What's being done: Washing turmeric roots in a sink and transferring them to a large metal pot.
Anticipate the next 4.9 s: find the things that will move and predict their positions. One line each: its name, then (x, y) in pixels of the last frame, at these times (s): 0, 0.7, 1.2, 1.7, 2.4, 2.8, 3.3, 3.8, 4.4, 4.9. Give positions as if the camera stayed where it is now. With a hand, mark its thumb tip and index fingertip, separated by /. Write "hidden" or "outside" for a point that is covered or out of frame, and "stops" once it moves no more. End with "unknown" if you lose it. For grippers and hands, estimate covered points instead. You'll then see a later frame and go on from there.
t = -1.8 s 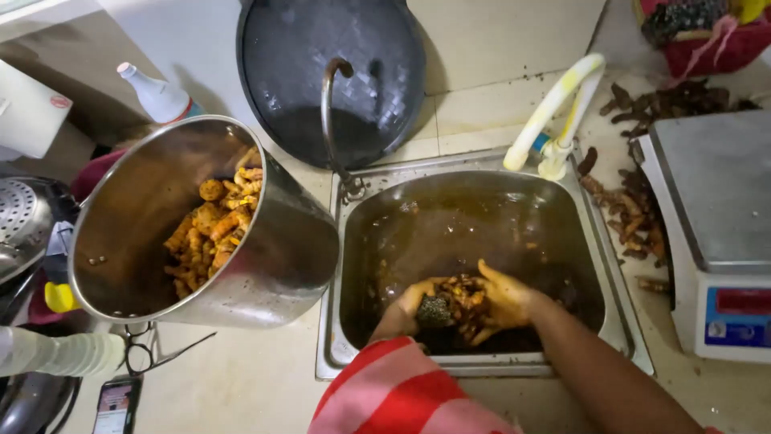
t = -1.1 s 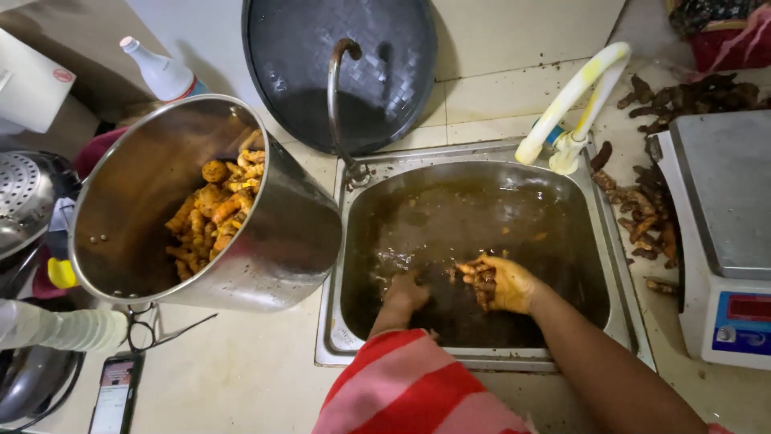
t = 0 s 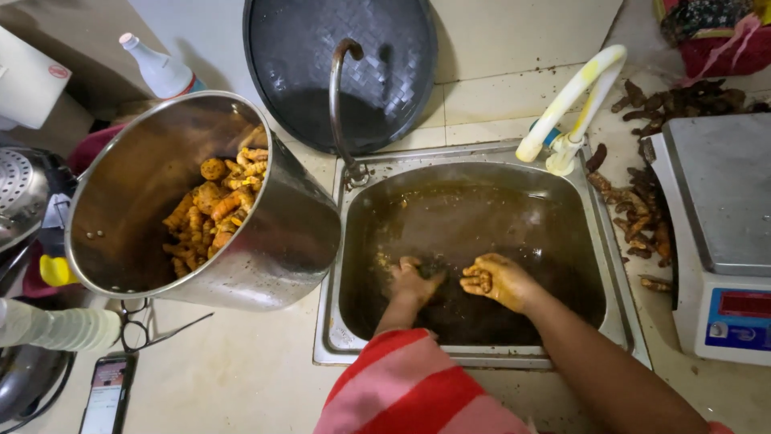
steel wool scrubber: hidden hidden (454, 273) (462, 245) (475, 256) (483, 263) (479, 264) (476, 265) (479, 271) (480, 277)
handful of turmeric roots: (478, 281) (475, 283) (473, 283) (484, 276) (499, 267) (494, 266) (487, 259) (488, 283) (494, 278) (493, 274)
left hand: (444, 275)/(420, 266) (460, 243)/(450, 244) (465, 274)/(457, 265) (474, 247)/(458, 235) (441, 248)/(429, 244) (491, 271)/(482, 260) (420, 283)/(421, 268) (474, 269)/(472, 261) (481, 282)/(492, 280) (479, 279)/(480, 278)
right hand: (476, 260)/(475, 263) (469, 264)/(464, 257) (469, 261)/(467, 267) (480, 253)/(472, 264) (510, 231)/(501, 258) (497, 236)/(489, 257) (494, 236)/(484, 251) (476, 269)/(474, 263) (485, 259)/(477, 252) (480, 257)/(475, 257)

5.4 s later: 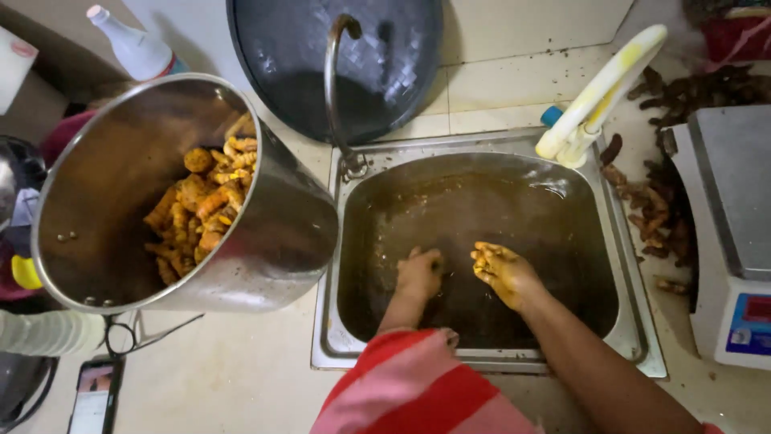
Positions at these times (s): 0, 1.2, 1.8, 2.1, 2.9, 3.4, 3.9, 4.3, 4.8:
steel wool scrubber: hidden hidden (484, 270) (487, 270) (473, 259) (464, 252) (484, 263) (477, 260) (451, 257)
left hand: (436, 274)/(442, 261) (439, 266)/(438, 258) (478, 278)/(485, 260) (485, 272)/(484, 266) (469, 271)/(474, 263) (471, 250)/(468, 242) (481, 266)/(483, 256) (471, 262)/(478, 258) (455, 258)/(454, 251)
right hand: (485, 251)/(478, 245) (501, 244)/(496, 238) (479, 262)/(474, 254) (482, 256)/(477, 246) (490, 247)/(483, 242) (495, 244)/(488, 244) (489, 238)/(489, 246) (492, 240)/(490, 244) (496, 239)/(486, 235)

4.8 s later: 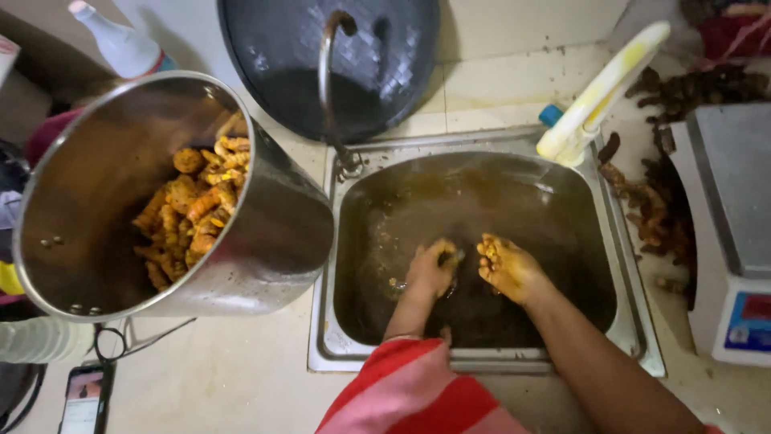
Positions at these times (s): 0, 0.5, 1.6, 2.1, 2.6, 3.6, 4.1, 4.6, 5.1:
steel wool scrubber: (449, 259) (471, 249) (466, 243) (462, 243) (458, 243) (448, 245) (479, 249) (460, 250) (441, 250)
left hand: (454, 260)/(453, 253) (469, 249)/(467, 241) (467, 240)/(471, 233) (439, 248)/(440, 244) (459, 242)/(461, 237) (456, 244)/(456, 238) (474, 251)/(478, 245) (444, 257)/(433, 240) (448, 237)/(447, 236)
right hand: (495, 241)/(484, 236) (483, 249)/(477, 245) (472, 257)/(473, 240) (469, 257)/(470, 237) (474, 251)/(472, 234) (491, 238)/(482, 255) (490, 236)/(480, 247) (482, 239)/(481, 253) (490, 234)/(486, 253)

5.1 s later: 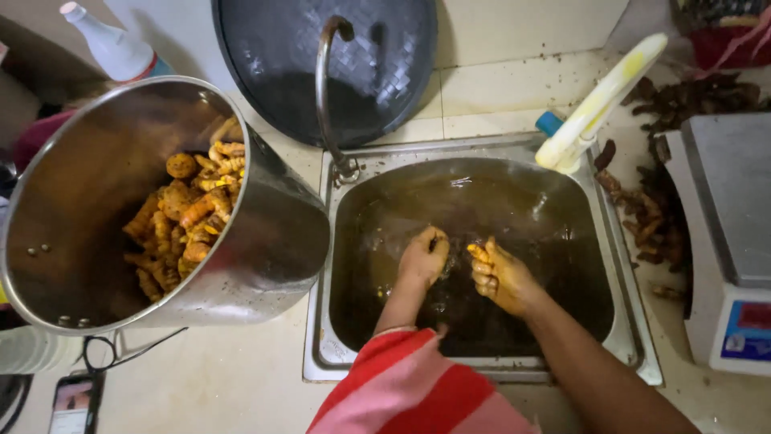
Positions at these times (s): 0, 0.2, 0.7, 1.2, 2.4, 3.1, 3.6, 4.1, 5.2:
steel wool scrubber: (438, 254) (456, 275) (454, 273) (427, 254) (418, 259) (422, 256) (425, 253) (451, 281) hidden
handful of turmeric roots: (479, 254) (474, 258) (467, 246) (474, 247) (473, 256) (462, 258) (476, 254) (468, 260) (490, 248)
left hand: (445, 241)/(444, 240) (471, 265)/(464, 258) (446, 247)/(449, 249) (432, 288)/(429, 256) (426, 268)/(422, 255) (428, 260)/(434, 255) (427, 258)/(429, 244) (461, 262)/(459, 259) (432, 264)/(427, 250)
right hand: (487, 238)/(483, 257) (483, 239)/(478, 259) (483, 238)/(468, 243) (476, 245)/(468, 242) (466, 267)/(466, 250) (458, 268)/(456, 249) (473, 246)/(468, 242) (470, 252)/(464, 248) (501, 228)/(487, 243)

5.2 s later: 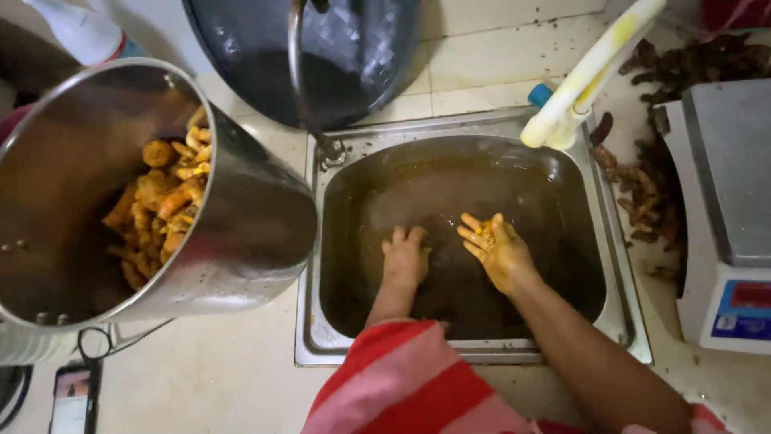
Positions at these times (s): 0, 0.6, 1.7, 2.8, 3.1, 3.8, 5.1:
handful of turmeric roots: (485, 234) (490, 238) (472, 260) (473, 253) (479, 249) (478, 248) hidden
left hand: (428, 250)/(423, 236) (462, 268)/(462, 251) (460, 252)/(460, 243) (451, 244)/(457, 241) (458, 247)/(461, 241) (459, 249)/(464, 246) (489, 273)/(475, 247)
right hand: (497, 213)/(483, 229) (496, 220)/(490, 223) (473, 243)/(462, 245) (477, 239)/(466, 247) (479, 237)/(469, 247) stops

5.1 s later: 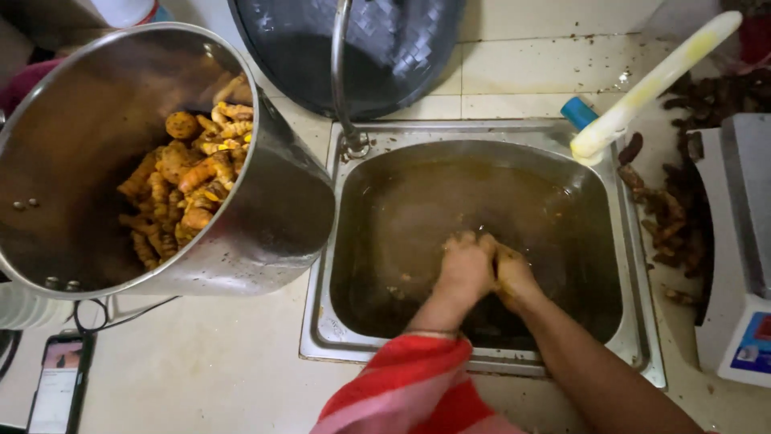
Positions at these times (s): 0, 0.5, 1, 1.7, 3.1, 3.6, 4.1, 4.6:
steel wool scrubber: hidden hidden hidden hidden (465, 275) (443, 248) (451, 245) (441, 233)
left hand: (499, 278)/(486, 251) (461, 250)/(466, 235) (432, 255)/(432, 236) (448, 255)/(457, 245) (482, 248)/(478, 245) (452, 250)/(448, 235) (459, 244)/(455, 230) (446, 240)/(441, 222)
right hand: (495, 243)/(480, 250) (484, 242)/(479, 242) (494, 236)/(483, 232) (477, 249)/(472, 235) (482, 237)/(472, 237) (476, 250)/(478, 245) (486, 247)/(488, 250) (477, 252)/(472, 243)

